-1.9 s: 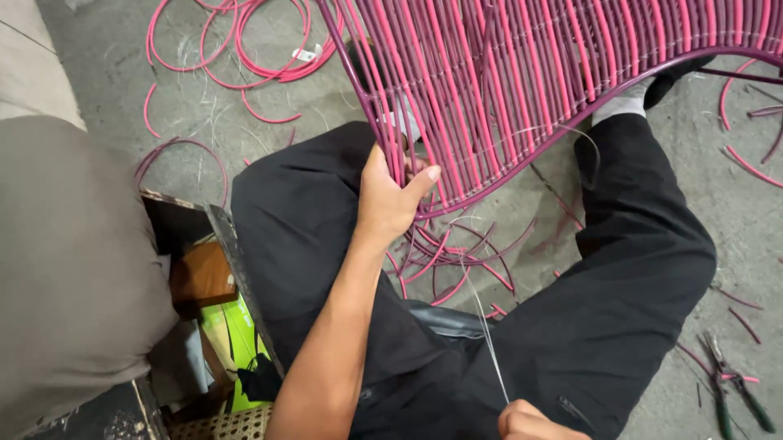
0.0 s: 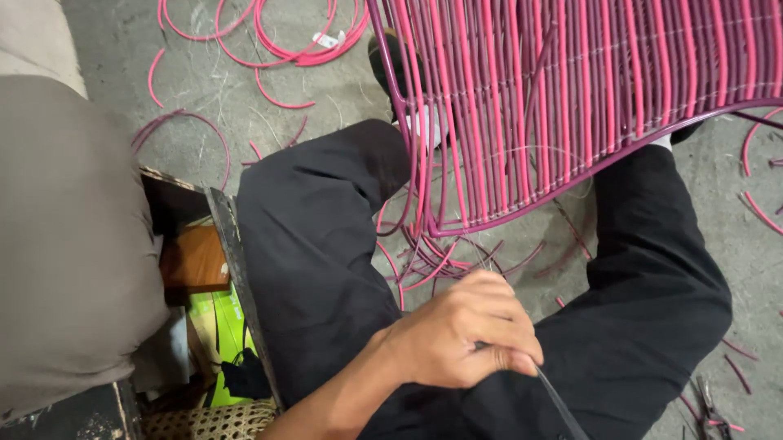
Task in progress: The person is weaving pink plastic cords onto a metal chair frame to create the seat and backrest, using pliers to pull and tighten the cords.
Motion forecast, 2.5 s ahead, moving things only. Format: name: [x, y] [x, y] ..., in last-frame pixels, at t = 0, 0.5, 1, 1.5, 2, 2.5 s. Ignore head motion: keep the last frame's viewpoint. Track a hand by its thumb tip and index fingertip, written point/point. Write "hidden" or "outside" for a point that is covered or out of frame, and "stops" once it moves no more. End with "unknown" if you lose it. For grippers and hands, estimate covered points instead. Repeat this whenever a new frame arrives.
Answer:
clear nylon line: [548, 386] [457, 247] [468, 257] [463, 215] [467, 226] [463, 228]
purple chair frame woven with pink cords: [551, 92] [551, 92] [551, 92] [551, 92] [552, 42] [541, 55]
left hand: [534, 374]/[530, 362] [526, 353]/[521, 349] [513, 384]/[498, 383] [451, 291]/[448, 283] [471, 185]/[450, 150] [470, 190]/[444, 166]

